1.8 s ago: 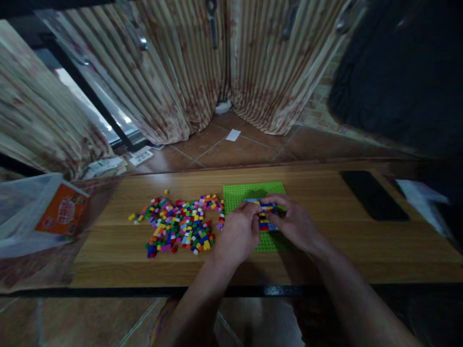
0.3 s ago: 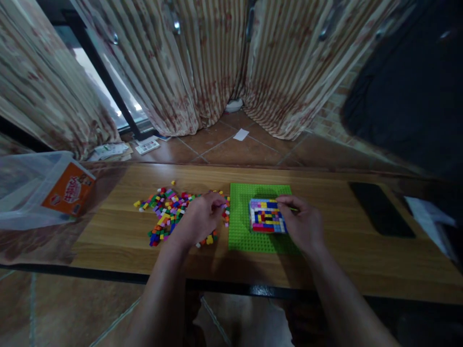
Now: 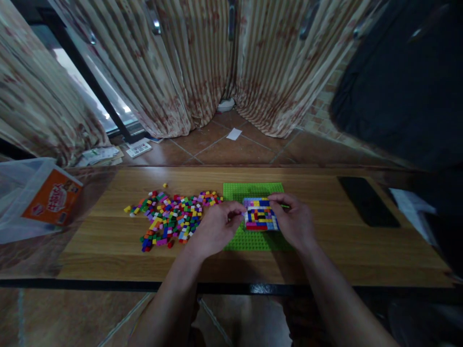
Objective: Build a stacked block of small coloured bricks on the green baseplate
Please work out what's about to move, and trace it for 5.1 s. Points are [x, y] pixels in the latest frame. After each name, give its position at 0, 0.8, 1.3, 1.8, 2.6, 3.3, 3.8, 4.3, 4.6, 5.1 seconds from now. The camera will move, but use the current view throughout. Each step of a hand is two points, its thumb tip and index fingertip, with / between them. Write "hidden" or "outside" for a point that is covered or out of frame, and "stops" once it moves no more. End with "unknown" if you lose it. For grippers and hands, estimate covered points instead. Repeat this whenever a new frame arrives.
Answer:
left hand: [241, 217]/[250, 217] [252, 216]/[258, 218] [253, 212]/[258, 219] [252, 214]/[258, 216] [251, 212]/[257, 217] [204, 203]/[211, 191] [201, 214]/[214, 207] [203, 218]/[211, 215] [211, 219]/[216, 216] [220, 212]/[223, 212]
right hand: [273, 202]/[267, 201] [273, 203]/[266, 201] [273, 203]/[266, 201] [272, 203]/[265, 201] [260, 210]/[258, 201] [267, 205]/[264, 203] stops

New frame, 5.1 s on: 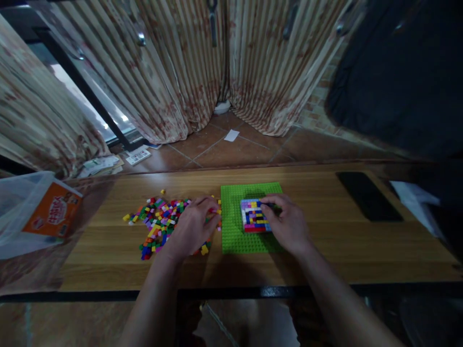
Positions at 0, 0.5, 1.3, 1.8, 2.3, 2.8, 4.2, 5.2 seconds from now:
small yellow brick: hidden [244, 210] [254, 212] [249, 216] [253, 218] stops
left hand: [217, 215]/[220, 216] [245, 214]/[248, 213] [208, 213]/[213, 216] [243, 218]/[250, 224] [248, 220]/[254, 227] [247, 220]/[252, 228] [190, 230]/[200, 230] [242, 219]/[251, 220]
right hand: [264, 205]/[259, 203] [250, 211]/[245, 207] [258, 212]/[253, 215] [258, 218]/[246, 218] [262, 213]/[255, 209] [259, 214]/[254, 210] [258, 209]/[257, 209] [265, 204]/[260, 203]

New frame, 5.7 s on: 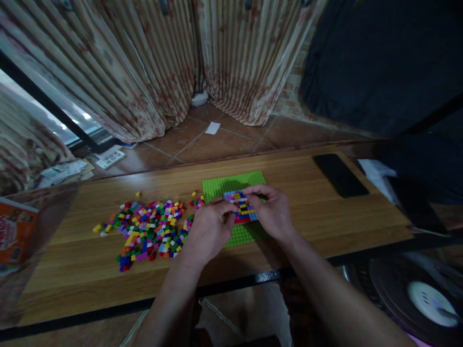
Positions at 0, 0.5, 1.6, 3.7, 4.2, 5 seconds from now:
green studded baseplate: [237, 209] [237, 209] [237, 209] [250, 216] [219, 221] [219, 221]
multicoloured stacked brick block: [241, 206] [241, 206] [241, 206] [258, 203] [228, 210] [228, 210]
left hand: [233, 214]/[243, 215] [236, 214]/[244, 216] [232, 212]/[237, 205] [278, 253]/[280, 249] unknown
right hand: [249, 195]/[242, 194] [249, 195]/[242, 194] [243, 213]/[236, 189] [271, 190]/[258, 183] [224, 209]/[214, 207] [197, 231]/[189, 236]

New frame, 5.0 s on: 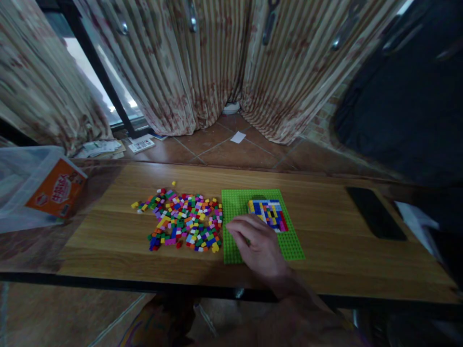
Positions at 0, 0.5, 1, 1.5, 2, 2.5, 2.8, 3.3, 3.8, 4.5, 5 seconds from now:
small pink brick: hidden [277, 225] [266, 226] [266, 226] [266, 226] [266, 226] hidden hidden hidden hidden hidden
small yellow brick: hidden hidden hidden hidden hidden hidden hidden hidden [216, 249] [257, 222] [288, 212]
left hand: outside [359, 342]/[350, 339] [352, 339]/[344, 335] [355, 340]/[350, 336] [356, 340]/[351, 333] [336, 305]/[332, 306] [264, 216]/[258, 203] unknown
right hand: [232, 230]/[223, 233] [282, 226]/[278, 224] [271, 227]/[267, 227] [276, 221]/[274, 215] [270, 219]/[272, 206] [271, 219]/[271, 205] [280, 211]/[277, 200] [250, 242]/[244, 240] [215, 253]/[213, 249] [257, 224]/[251, 221] [290, 215]/[282, 210]

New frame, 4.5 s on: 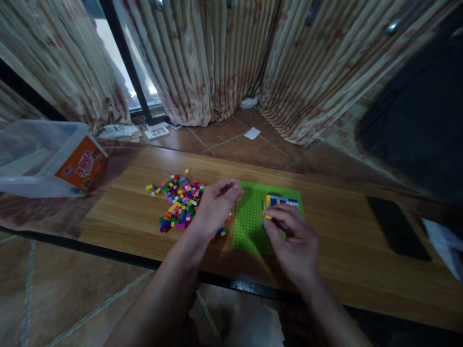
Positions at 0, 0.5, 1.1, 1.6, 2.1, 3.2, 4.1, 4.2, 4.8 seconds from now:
small yellow brick: [268, 218] [302, 212] [287, 223] stops
small pale brick: hidden hidden hidden hidden hidden hidden [263, 211] [281, 209] [293, 221]
left hand: [243, 187]/[243, 186] [254, 193]/[254, 191] [259, 195]/[258, 195] [256, 197]/[258, 195] [255, 197]/[257, 195] [235, 183]/[238, 182] [242, 187]/[245, 187] [244, 188]/[247, 188] [258, 195]/[260, 194]
right hand: [268, 220]/[263, 216] [304, 215]/[295, 209] [292, 226]/[285, 226] [299, 219]/[297, 215] [289, 216]/[295, 204] [223, 243]/[223, 241] [268, 220]/[258, 215] [285, 216]/[278, 214] [294, 223]/[292, 223]

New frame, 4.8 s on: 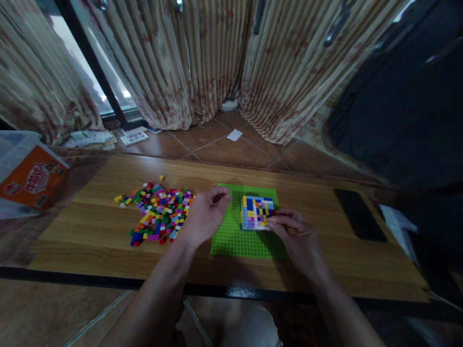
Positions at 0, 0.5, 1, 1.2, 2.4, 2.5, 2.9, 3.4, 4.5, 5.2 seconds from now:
small magenta brick: hidden hidden hidden hidden hidden hidden hidden hidden [252, 216] [264, 212]
small teal brick: hidden hidden hidden hidden hidden hidden hidden hidden [246, 213] [231, 208]
left hand: [232, 198]/[235, 197] [230, 197]/[234, 196] [232, 200]/[237, 197] [238, 208]/[240, 201] [215, 205]/[217, 193] [187, 194]/[192, 184] [154, 194]/[157, 188] [159, 191]/[159, 190] [253, 212]/[250, 218] [236, 204]/[232, 208]
right hand: [269, 222]/[268, 222] [270, 222]/[269, 222] [268, 221]/[268, 220] [268, 220]/[269, 219] [270, 210]/[270, 207] [271, 209]/[270, 207] [269, 209]/[269, 207] [270, 208]/[270, 206] [248, 218]/[249, 211] [263, 215]/[262, 211]

